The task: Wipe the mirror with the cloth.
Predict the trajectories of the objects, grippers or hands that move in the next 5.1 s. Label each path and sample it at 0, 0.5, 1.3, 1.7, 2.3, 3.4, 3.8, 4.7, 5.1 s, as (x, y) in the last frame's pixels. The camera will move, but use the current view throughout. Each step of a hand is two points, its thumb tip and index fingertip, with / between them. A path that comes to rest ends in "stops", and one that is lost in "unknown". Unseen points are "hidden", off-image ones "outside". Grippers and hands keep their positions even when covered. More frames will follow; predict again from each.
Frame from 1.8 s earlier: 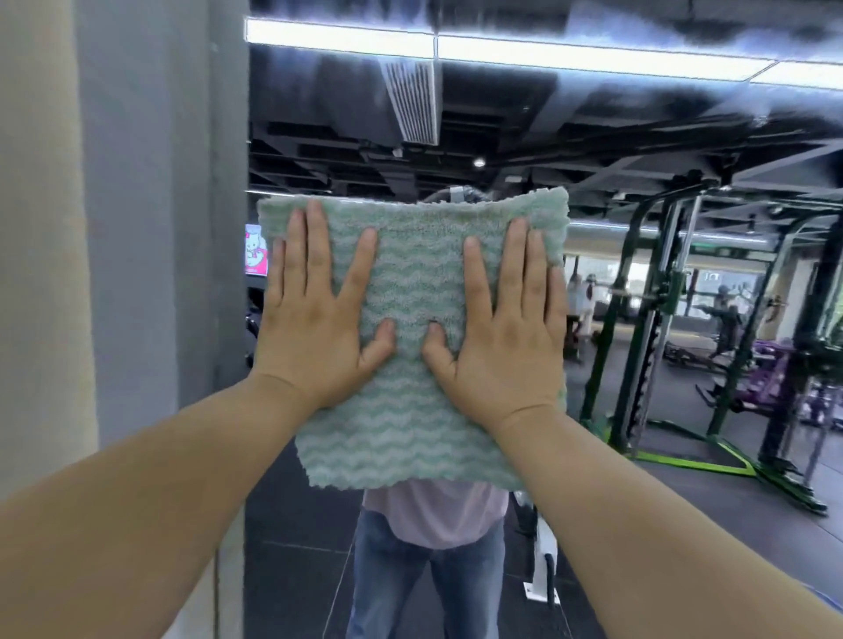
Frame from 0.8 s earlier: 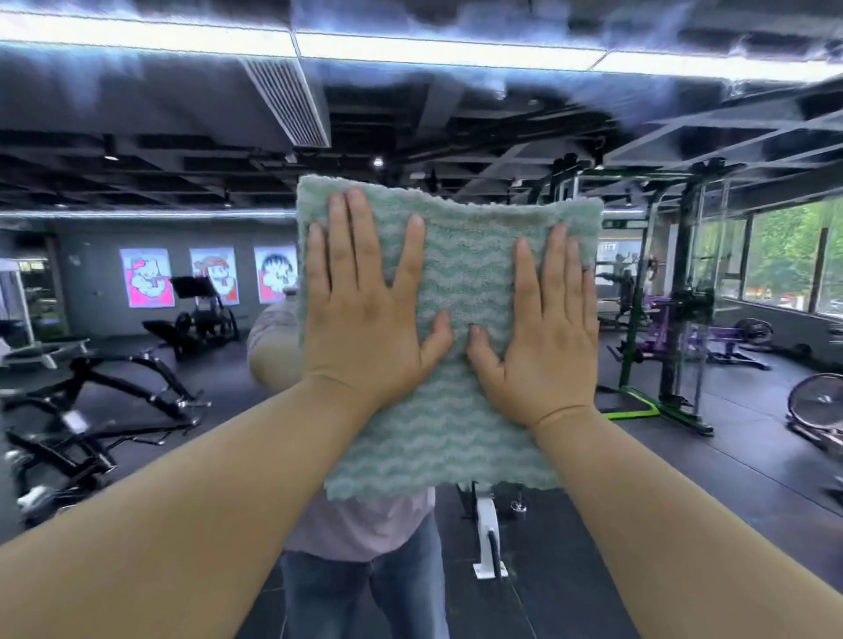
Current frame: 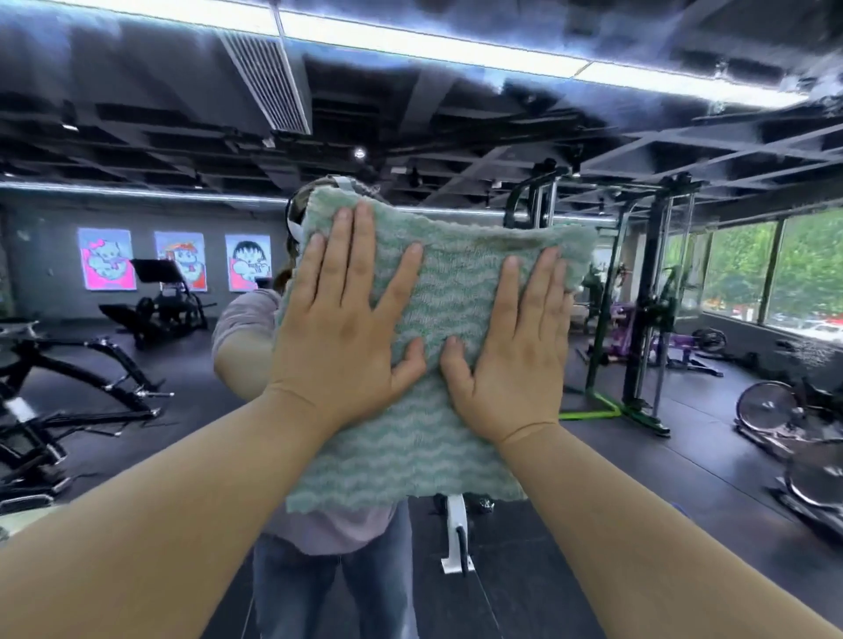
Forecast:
green wavy-striped cloth: (428, 356) (486, 304) (486, 85) (458, 62) (477, 166) (388, 38) (276, 32) (56, 10) (66, 43)
left hand: (406, 328)/(397, 232) (485, 262)/(495, 168) (473, 9)/outside outside (474, 84)/(468, 1) outside outside outside outside
right hand: (448, 327)/(513, 255) (521, 279)/(597, 217) outside outside (519, 96)/(509, 26) outside outside outside outside

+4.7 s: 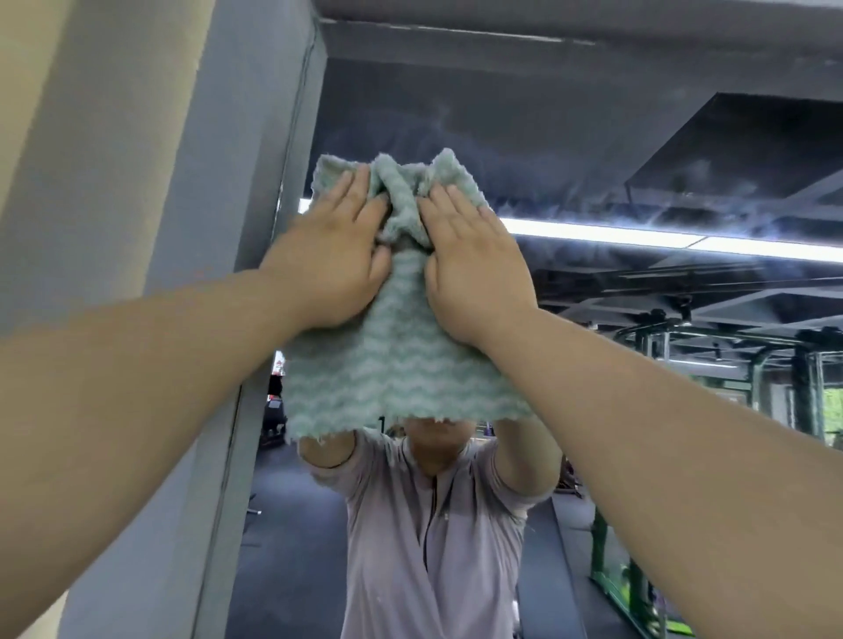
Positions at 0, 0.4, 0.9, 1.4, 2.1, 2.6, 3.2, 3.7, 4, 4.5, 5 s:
green wavy-striped cloth: (402, 296) (402, 315) (415, 311) (426, 308) (689, 332) outside outside outside (830, 240) (816, 201) (780, 182)
left hand: (384, 240)/(377, 185) (367, 252)/(355, 218) (403, 264)/(385, 200) (418, 243)/(405, 179) (711, 268)/(708, 204) outside outside outside outside/(832, 134) (835, 130)/(817, 66) (805, 106)/(786, 45)
right hand: (434, 247)/(429, 194) (439, 264)/(441, 209) (442, 273)/(454, 214) (452, 264)/(454, 207) (772, 287)/(777, 229) outside outside outside outside outside (840, 127)/outside

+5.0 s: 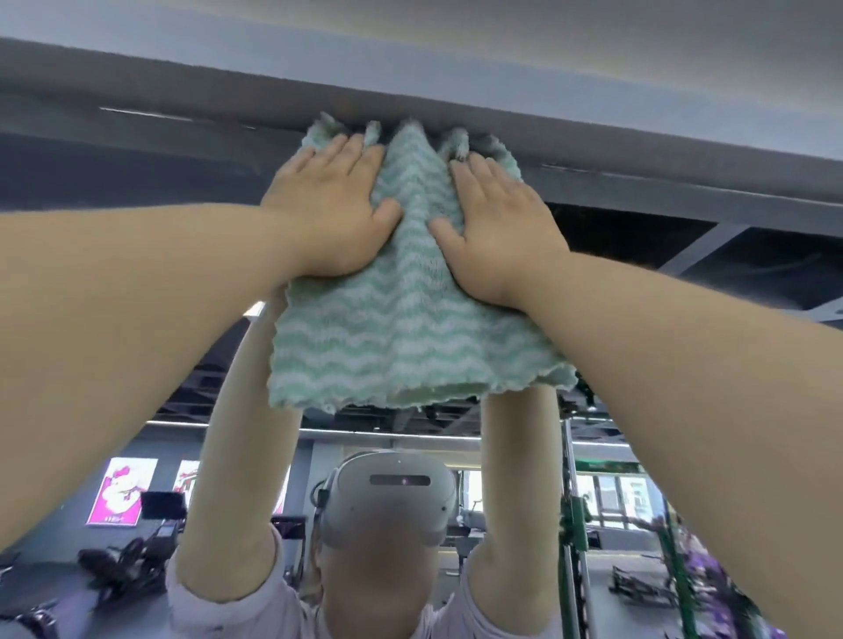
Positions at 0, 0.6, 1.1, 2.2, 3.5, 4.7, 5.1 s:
green wavy-striped cloth: (415, 270) (523, 592) outside outside outside outside outside
left hand: (390, 189)/(373, 132) (483, 543)/(454, 423) outside/(446, 582) outside outside outside outside
right hand: (432, 212)/(459, 155) (560, 530)/(565, 416) outside/(555, 570) outside outside outside outside

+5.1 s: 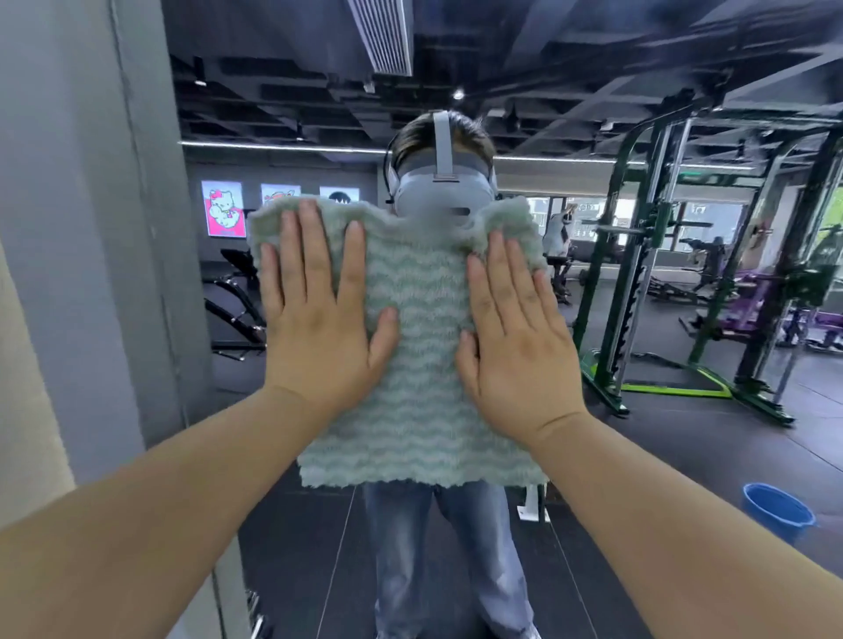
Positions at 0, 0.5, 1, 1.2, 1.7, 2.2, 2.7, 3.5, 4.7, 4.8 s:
green wavy-striped cloth: (419, 345) (756, 367) (658, 383) (489, 369) (308, 451) (340, 415) (337, 409) (361, 442) (454, 438) (487, 433)
left hand: (393, 297)/(350, 216) (730, 329)/(731, 245) (612, 350)/(623, 275) (440, 336)/(416, 258) (288, 415)/(240, 348) (314, 381)/(274, 312) (317, 365)/(298, 300) (283, 388)/(304, 377) (421, 445)/(433, 381) (469, 418)/(477, 353)
right hand: (474, 323)/(490, 251) (802, 338)/outside (692, 352)/(723, 281) (521, 345)/(541, 272) (350, 441)/(341, 374) (385, 399)/(389, 332) (376, 393)/(392, 325) (496, 393)/(482, 391) (512, 447)/(520, 410) (567, 412)/(578, 382)

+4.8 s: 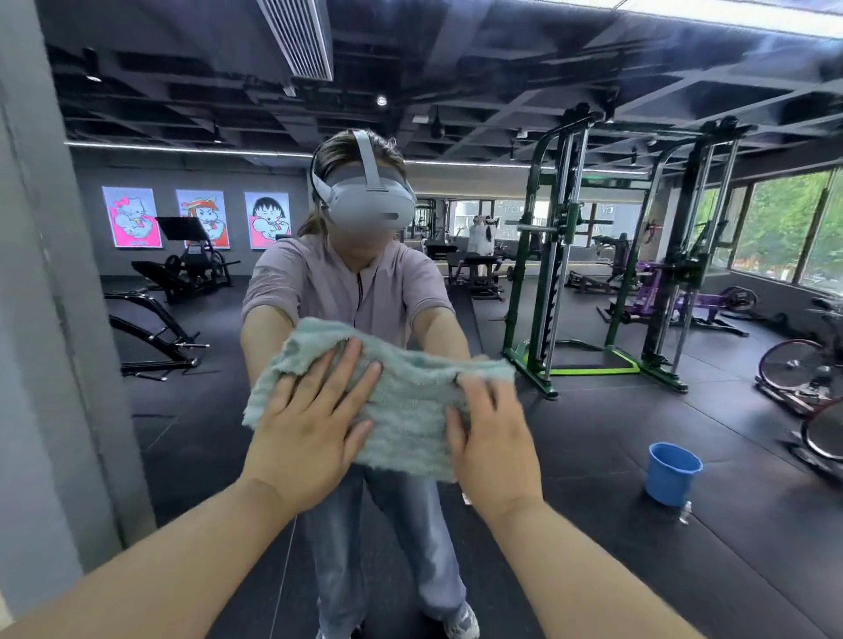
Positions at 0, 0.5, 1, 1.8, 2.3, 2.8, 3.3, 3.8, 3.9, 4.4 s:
green wavy-striped cloth: (393, 402) (523, 398) (558, 294) (596, 329) (568, 47) outside (360, 95) (328, 42) (321, 15) (314, 42)
left hand: (377, 391)/(380, 333) (505, 411)/(517, 358) (552, 316)/(549, 262) (586, 336)/(591, 275) (571, 58)/outside outside (348, 99)/(326, 11) (331, 68)/outside (325, 57)/outside (326, 102)/(318, 20)
right hand: (460, 376)/(467, 350) (566, 400)/(568, 378) (620, 323)/(615, 299) (660, 327)/(647, 306) outside outside (437, 41)/(428, 14) (369, 37)/outside (364, 2)/outside (350, 85)/(385, 62)

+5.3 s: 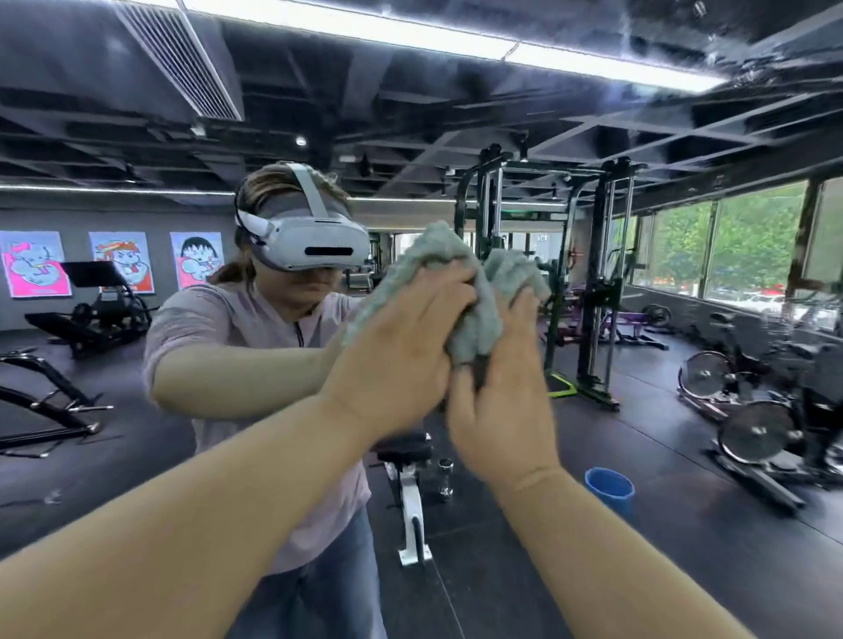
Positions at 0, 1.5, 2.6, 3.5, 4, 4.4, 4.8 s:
green wavy-striped cloth: (454, 296) (194, 331) outside outside outside outside outside
left hand: (438, 339)/(457, 297) outside outside outside outside outside outside
right hand: (463, 353)/(494, 271) (182, 361)/(189, 274) outside outside outside outside outside

